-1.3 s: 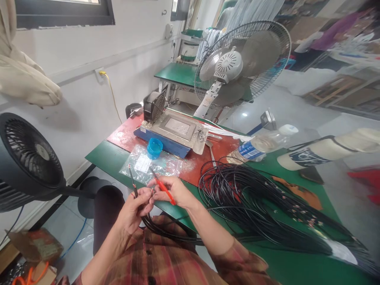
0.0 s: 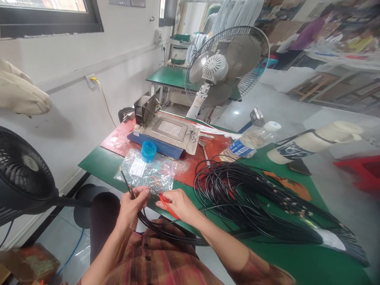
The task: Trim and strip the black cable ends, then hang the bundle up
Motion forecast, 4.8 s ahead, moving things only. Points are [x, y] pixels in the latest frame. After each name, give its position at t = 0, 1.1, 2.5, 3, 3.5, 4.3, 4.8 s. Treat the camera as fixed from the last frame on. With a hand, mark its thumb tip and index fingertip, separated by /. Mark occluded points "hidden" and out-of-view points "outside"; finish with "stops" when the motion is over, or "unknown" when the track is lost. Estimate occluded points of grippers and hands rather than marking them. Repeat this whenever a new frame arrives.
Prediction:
red-handled scissors: [165, 203] [159, 192] [160, 191] [160, 193] [161, 194] [153, 185] [160, 148]
small bunch of black cables: [145, 220] [144, 227] [146, 226] [144, 225] [143, 227] [141, 231] [135, 231]
single black cable: hidden hidden hidden hidden hidden [158, 215] [175, 184]
left hand: [156, 190]/[156, 190] [156, 195]/[157, 203] [158, 199]/[158, 206] [155, 197]/[156, 205] [153, 196]/[154, 201] [147, 191]/[148, 190] [142, 207]/[143, 198]
right hand: [164, 203]/[180, 207] [157, 188]/[162, 196] [157, 193]/[162, 198] [158, 193]/[162, 199] [157, 194]/[161, 198] [157, 182]/[154, 179] [163, 148]/[165, 154]

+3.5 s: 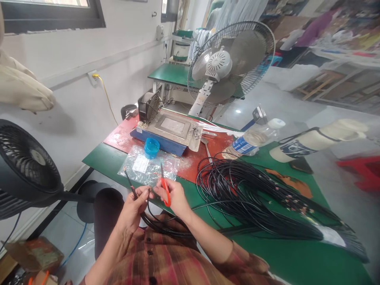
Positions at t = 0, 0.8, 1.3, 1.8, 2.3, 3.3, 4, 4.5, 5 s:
red-handled scissors: [165, 188] [157, 179] [163, 144] [164, 141] [183, 115] [177, 118] [177, 118] stops
small bunch of black cables: [147, 220] [145, 223] [140, 224] [140, 223] [141, 222] [141, 220] stops
single black cable: hidden [162, 208] [178, 180] [180, 174] [200, 152] [198, 154] stops
left hand: [157, 190]/[158, 196] [151, 186]/[152, 185] [145, 202]/[146, 193] [141, 200]/[143, 192] [142, 201]/[143, 193] [144, 201]/[146, 195] unknown
right hand: [161, 189]/[165, 192] [162, 177]/[158, 174] [166, 144]/[168, 150] [168, 140]/[169, 145] [186, 115]/[188, 121] [183, 118]/[184, 124] stops

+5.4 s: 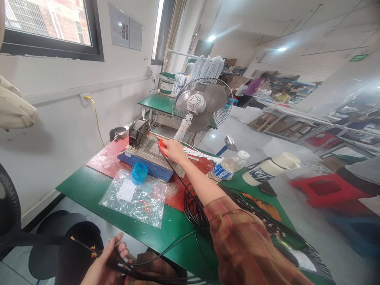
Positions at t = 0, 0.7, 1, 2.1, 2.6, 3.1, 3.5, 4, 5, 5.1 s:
red-handled scissors: [161, 145] [160, 159] [149, 171] [275, 224] [158, 250] [156, 242] [159, 236] [151, 226] stops
small bunch of black cables: [122, 267] [123, 269] [119, 273] [124, 270] [133, 269] [134, 263] [135, 261] [136, 265] [137, 270] [137, 270]
single black cable: [184, 185] [174, 202] [162, 209] hidden hidden hidden hidden hidden hidden hidden
left hand: [129, 239]/[128, 231] [127, 239]/[130, 234] [123, 243]/[126, 239] [132, 232]/[134, 229] [142, 225]/[143, 227] [147, 222]/[147, 224] [149, 220]/[149, 220] [150, 228]/[150, 223] [146, 228]/[147, 237] [145, 228]/[147, 235]
right hand: [168, 146]/[171, 151] [161, 159]/[163, 165] [154, 169]/[155, 176] [270, 216]/[285, 231] [159, 248]/[165, 248] [156, 239]/[171, 242] [156, 234]/[170, 240] [148, 223]/[153, 232] [148, 222]/[152, 237] [148, 224]/[152, 236]

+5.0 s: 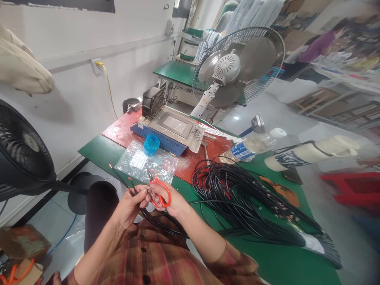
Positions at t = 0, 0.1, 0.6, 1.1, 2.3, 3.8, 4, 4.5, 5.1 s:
red-handled scissors: [159, 191] [159, 190] [158, 192] [158, 191] [158, 192] [161, 187] [160, 186] [161, 192] [151, 197]
left hand: [155, 189]/[156, 196] [154, 189]/[156, 194] [154, 188]/[154, 197] [155, 189]/[153, 199] [155, 188]/[157, 190] [155, 187]/[157, 194] [155, 188]/[158, 194] [152, 185]/[153, 188] [150, 182]/[152, 183]
right hand: [157, 185]/[161, 196] [157, 186]/[160, 196] [156, 188]/[160, 199] [157, 184]/[160, 199] [157, 186]/[157, 197] [163, 182]/[155, 186] [162, 181]/[155, 185] [161, 189]/[160, 188] [157, 194]/[153, 197]

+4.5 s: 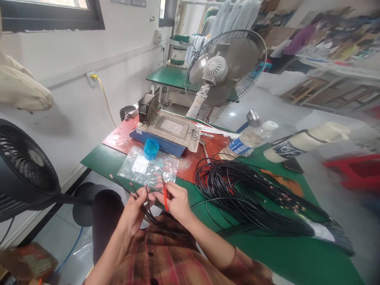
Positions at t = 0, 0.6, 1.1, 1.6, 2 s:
red-handled scissors: [165, 195] [156, 201] [163, 146] [159, 146] [183, 120]
small bunch of black cables: [150, 219] [153, 220] [142, 221] stops
single black cable: hidden hidden [181, 193] [182, 188] [197, 154]
left hand: [155, 189]/[157, 192] [153, 186]/[156, 187] [150, 198]/[153, 197] [151, 202]/[154, 198] [150, 202]/[154, 198]
right hand: [165, 192]/[164, 191] [162, 198]/[158, 200] [164, 144]/[167, 146] [162, 145]/[168, 150] [185, 119]/[186, 123]

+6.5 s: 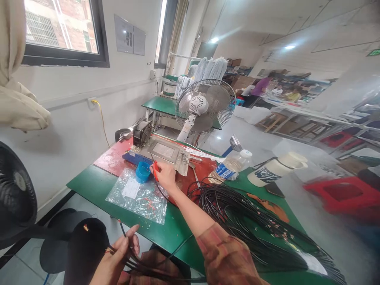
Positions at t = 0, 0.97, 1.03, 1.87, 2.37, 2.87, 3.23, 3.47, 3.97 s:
red-handled scissors: hidden [263, 220] [230, 220] [161, 233] [169, 217] [159, 211] [158, 211] [158, 215] [160, 232]
small bunch of black cables: [134, 262] [132, 258] [132, 257] [140, 250] [144, 244] [143, 247] stops
left hand: [134, 235]/[145, 226] [140, 225]/[141, 219] [141, 223]/[142, 219] [153, 214]/[154, 216] [157, 211]/[157, 207] [157, 212]/[157, 218] [155, 212]/[156, 210] stops

